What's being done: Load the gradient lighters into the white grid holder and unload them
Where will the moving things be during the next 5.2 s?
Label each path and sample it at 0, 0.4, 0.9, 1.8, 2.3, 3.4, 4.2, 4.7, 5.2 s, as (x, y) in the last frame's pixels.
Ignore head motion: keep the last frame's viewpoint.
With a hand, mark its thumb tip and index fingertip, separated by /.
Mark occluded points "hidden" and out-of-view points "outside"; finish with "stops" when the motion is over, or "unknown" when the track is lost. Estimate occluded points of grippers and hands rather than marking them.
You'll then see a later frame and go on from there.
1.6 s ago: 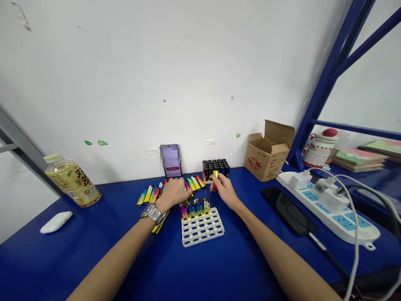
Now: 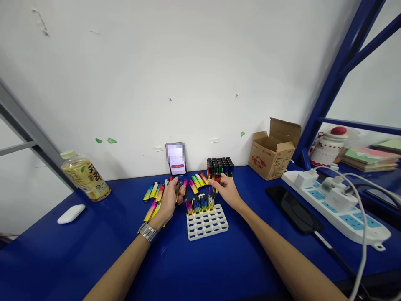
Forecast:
white grid holder: (207, 222) (207, 222) (207, 222) (207, 222) (207, 222) (207, 222) (210, 204) (207, 205) (207, 205)
red-yellow gradient lighter: (216, 181) (214, 185) (216, 184) (226, 180) (227, 179) (224, 180) (232, 178) (229, 177) (208, 183)
blue-yellow gradient lighter: (178, 187) (179, 189) (178, 188) (210, 182) (222, 189) (219, 198) (217, 187) stops
left hand: (179, 176)/(181, 193) (179, 180)/(178, 194) (179, 178)/(178, 194) (223, 179)/(219, 179) (226, 184)/(221, 187) (221, 190)/(220, 193) (212, 188)/(212, 182) (187, 179)/(186, 182) (188, 197)/(186, 195)
right hand: (210, 179)/(215, 189) (213, 177)/(213, 187) (215, 175)/(213, 188) (226, 167)/(223, 174) (226, 167)/(224, 174) (222, 169)/(220, 176) (233, 165)/(230, 182) (228, 168)/(228, 181) (204, 180)/(203, 186)

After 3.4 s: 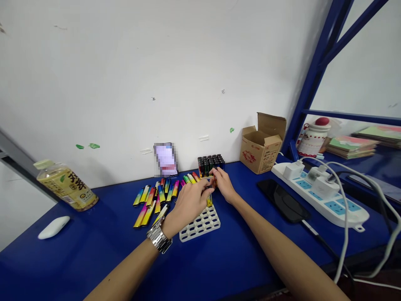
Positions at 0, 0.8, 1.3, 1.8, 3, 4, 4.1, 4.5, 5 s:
white grid holder: (200, 222) (200, 204) (195, 206) stops
red-yellow gradient lighter: (215, 178) (222, 175) (218, 175) (196, 183) (183, 193) stops
blue-yellow gradient lighter: (209, 197) (208, 185) (209, 185) (209, 185) (209, 185) (209, 185) (209, 185) (209, 185) hidden
black-yellow gradient lighter: hidden hidden hidden hidden (159, 187) (154, 197) (153, 197) (156, 197) (165, 191)
black-yellow gradient lighter: hidden hidden (159, 220) (159, 220) (159, 220) (169, 223) (170, 222) (172, 211) (201, 184)
left hand: (212, 189)/(211, 191) (204, 187)/(204, 181) (177, 180)/(177, 183) (180, 199)/(178, 197) (169, 192)/(166, 185) (154, 186)/(154, 201) (155, 186)/(155, 201) (152, 178)/(162, 189) (165, 184)/(167, 197)
right hand: (212, 168)/(211, 174) (223, 162)/(221, 179) (217, 166)/(218, 179) (193, 180)/(193, 186) (187, 198)/(183, 187) (160, 235)/(168, 226) (161, 235)/(169, 227) (173, 217)/(168, 208) (198, 182)/(202, 182)

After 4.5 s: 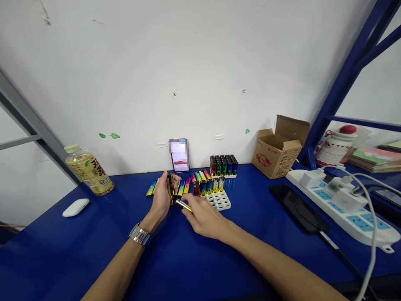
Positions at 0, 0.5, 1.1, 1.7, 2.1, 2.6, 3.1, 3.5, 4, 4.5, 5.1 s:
black-yellow gradient lighter: (170, 189) (179, 185) (182, 192) (180, 191) (181, 191) (184, 189) (199, 192) (202, 188) (204, 189) stops
black-yellow gradient lighter: (184, 205) (215, 182) (221, 179) (223, 182) (223, 180) (223, 180) (212, 180) (213, 180) (210, 186) stops
left hand: (167, 170)/(176, 182) (180, 178)/(180, 191) (188, 190)/(179, 200) (184, 188)/(178, 198) (188, 185)/(179, 197) (192, 184)/(192, 185) (205, 193)/(204, 188) (206, 191)/(203, 187) (201, 191)/(203, 180) (181, 188)/(175, 189) (187, 188)/(182, 185)
right hand: (186, 211)/(181, 201) (212, 179)/(216, 179) (217, 176)/(220, 175) (224, 170)/(217, 184) (215, 176)/(228, 188) (214, 175)/(226, 188) (211, 177)/(209, 183) (207, 179)/(209, 175) (206, 181)/(204, 181) (205, 186)/(210, 185) (208, 183)/(206, 179)

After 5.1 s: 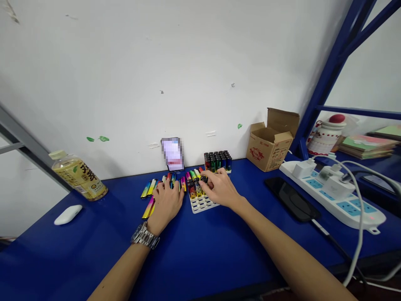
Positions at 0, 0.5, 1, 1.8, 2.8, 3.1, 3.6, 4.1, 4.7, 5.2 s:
blue-yellow gradient lighter: hidden (180, 187) (176, 180) (179, 185) (178, 191) (174, 192) (177, 193) (176, 191) (176, 191) (175, 184)
left hand: (182, 187)/(176, 185) (181, 194)/(176, 192) (175, 192)/(179, 193) (185, 185)/(183, 178) (186, 186)/(180, 196) (180, 188)/(175, 197) (182, 189)/(177, 197) (184, 184)/(177, 195) (184, 184)/(179, 192) (177, 183)/(181, 184)
right hand: (202, 181)/(200, 177) (203, 182)/(201, 180) (201, 183)/(199, 186) unknown

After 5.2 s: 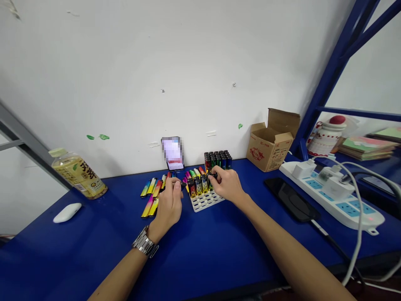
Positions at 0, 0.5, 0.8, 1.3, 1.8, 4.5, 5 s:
blue-yellow gradient lighter: (175, 183) (184, 185) (207, 172) (211, 182) (211, 181) (211, 183) hidden
left hand: (177, 182)/(181, 183) (182, 186)/(185, 186) (178, 185)/(179, 182) (175, 197)/(176, 193) (161, 187)/(157, 187) unknown
right hand: (211, 176)/(211, 177) (193, 190)/(193, 185) (217, 169)/(213, 168) (216, 174)/(212, 173) (216, 175)/(211, 169) (209, 171)/(219, 183) (206, 174)/(216, 186)

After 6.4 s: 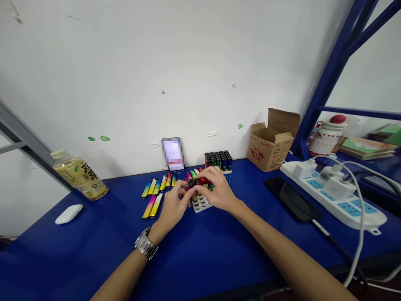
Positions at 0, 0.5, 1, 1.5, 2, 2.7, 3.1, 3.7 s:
red-yellow gradient lighter: (202, 181) (201, 184) (200, 188) (200, 190) stops
pink-yellow gradient lighter: (149, 207) (149, 207) (149, 207) (161, 195) (171, 184) (186, 187) (212, 177) hidden
yellow gradient lighter: (157, 205) (157, 205) (157, 205) hidden hidden (183, 188) (172, 184) (177, 180)
left hand: (194, 188)/(189, 187) (195, 189)/(189, 192) (191, 190)/(190, 194) (168, 191)/(157, 195) (178, 188)/(179, 182) (189, 188)/(188, 176) (177, 182)/(176, 174) (182, 182)/(182, 177)
right hand: (195, 186)/(195, 180) (194, 185)/(197, 180) (194, 190)/(202, 187) (196, 183)/(199, 182) (200, 182)/(199, 182) (191, 193)/(185, 183) (207, 177)/(204, 175) unknown

